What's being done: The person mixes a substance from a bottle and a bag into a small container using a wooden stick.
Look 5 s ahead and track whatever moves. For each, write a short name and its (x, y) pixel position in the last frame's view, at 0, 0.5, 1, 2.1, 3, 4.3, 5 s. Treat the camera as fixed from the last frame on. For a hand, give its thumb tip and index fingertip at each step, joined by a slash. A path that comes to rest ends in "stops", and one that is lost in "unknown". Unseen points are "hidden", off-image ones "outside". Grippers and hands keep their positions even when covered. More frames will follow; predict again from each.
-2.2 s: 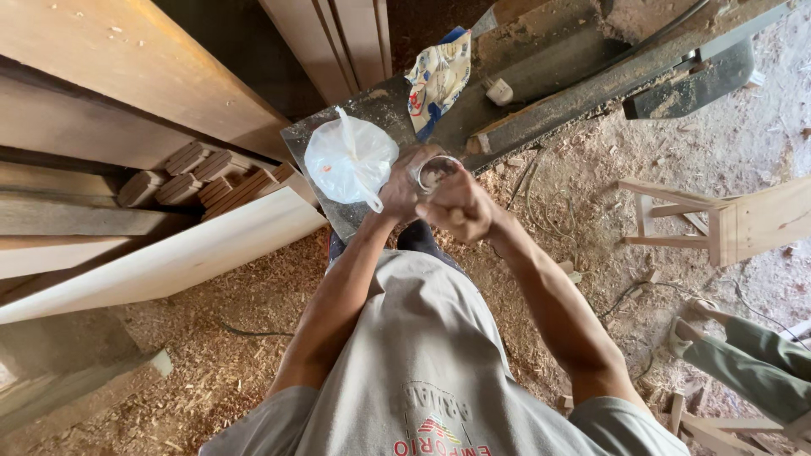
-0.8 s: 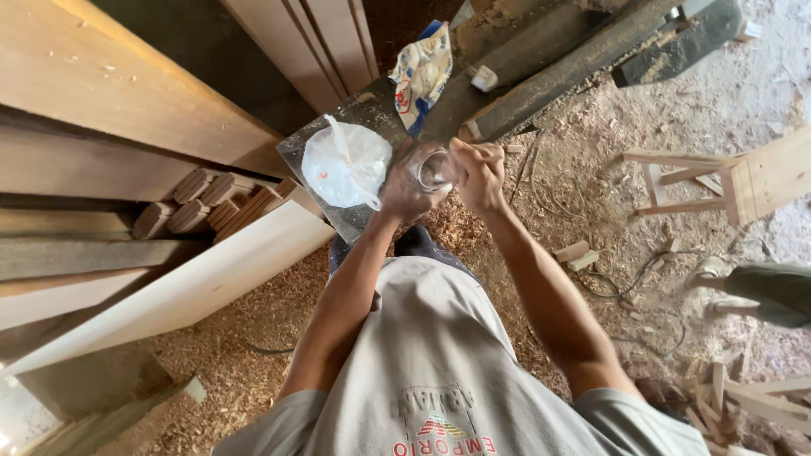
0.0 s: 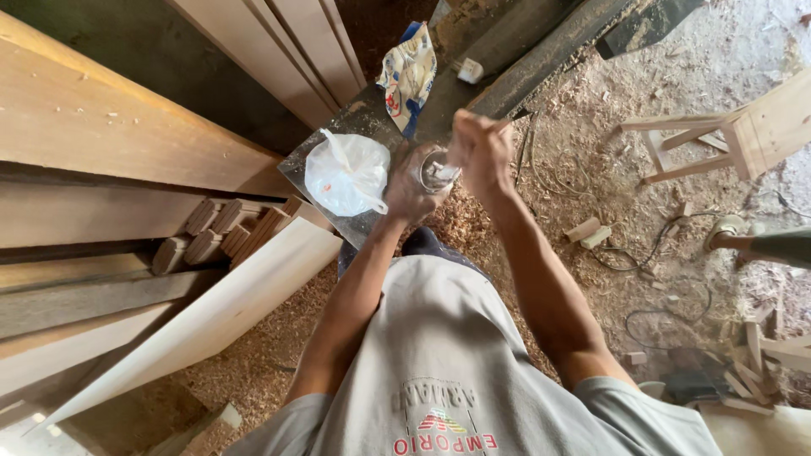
small round mixing cup: (437, 171) (437, 172) (431, 174) (458, 234) (519, 223) (640, 331) (615, 378)
flat wooden stirring stick: (479, 147) (479, 161) hidden hidden (604, 263) (777, 427) outside
left hand: (446, 185)/(437, 147) (451, 184)/(441, 149) (446, 183)/(441, 150) (462, 254)/(479, 214) (532, 236)/(535, 201) (629, 363)/(673, 316) (610, 414)/(636, 401)
right hand: (465, 123)/(472, 152) (478, 148)/(476, 178) (455, 135)/(451, 157) (469, 196)/(480, 212) (646, 240)/(596, 265) outside/(765, 434) outside

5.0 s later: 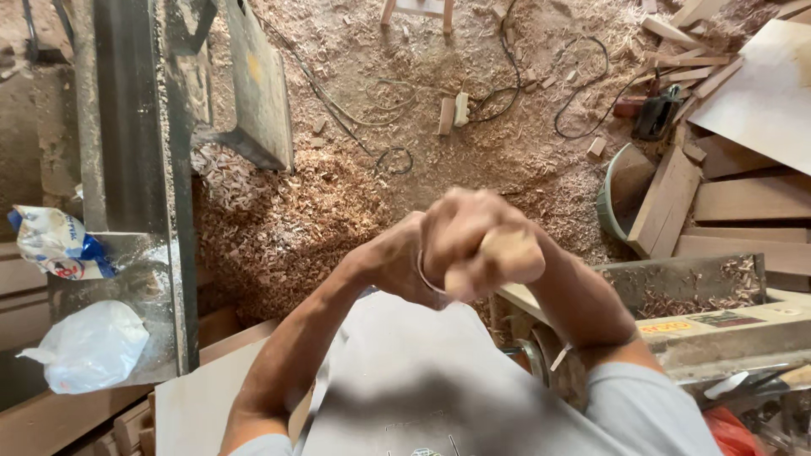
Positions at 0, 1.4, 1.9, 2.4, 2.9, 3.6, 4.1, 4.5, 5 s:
small round mixing cup: (427, 265) (424, 230) (419, 253) (440, 232) (445, 231) (457, 235) (474, 222) (484, 183) (485, 151)
flat wooden stirring stick: (492, 253) (535, 235) (484, 251) (520, 210) (526, 226) (495, 195) (518, 197) (532, 156) (530, 128)
left hand: (454, 293)/(464, 258) (440, 249)/(436, 202) (429, 280)/(449, 228) (452, 245)/(448, 205) (463, 244)/(452, 196) (462, 265)/(457, 204) (416, 250)/(417, 213) (374, 249)/(369, 240) (360, 229)/(351, 233)
right hand: (463, 283)/(493, 260) (502, 254)/(529, 266) (462, 271)/(505, 265) (514, 190)/(516, 223) (547, 193)/(534, 224) (438, 256)/(459, 217) (447, 229)/(474, 212) (458, 186)/(486, 169) (458, 157)/(483, 142)

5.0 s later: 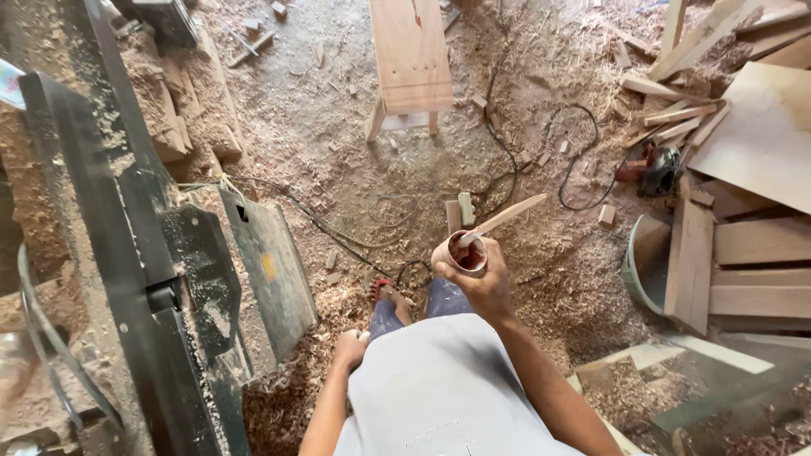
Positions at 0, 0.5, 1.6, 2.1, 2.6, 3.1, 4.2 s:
small round mixing cup: (464, 252) (443, 241) (462, 244) (459, 238) (453, 240) (458, 241) (490, 215)
flat wooden stirring stick: (501, 220) (476, 204) (500, 211) (496, 204) (488, 207) (496, 207) (534, 188)
left hand: (374, 328)/(367, 332) (369, 334)/(364, 339) (343, 323)/(345, 332) (338, 328)/(340, 338) (340, 328)/(343, 336) (345, 324)/(346, 332) (342, 324)/(339, 323)
right hand: (439, 267)/(461, 241) (420, 260)/(439, 229) (439, 255)/(449, 240) (437, 251)/(448, 235) (431, 250)/(448, 228) (435, 248)/(447, 233) (466, 210)/(474, 210)

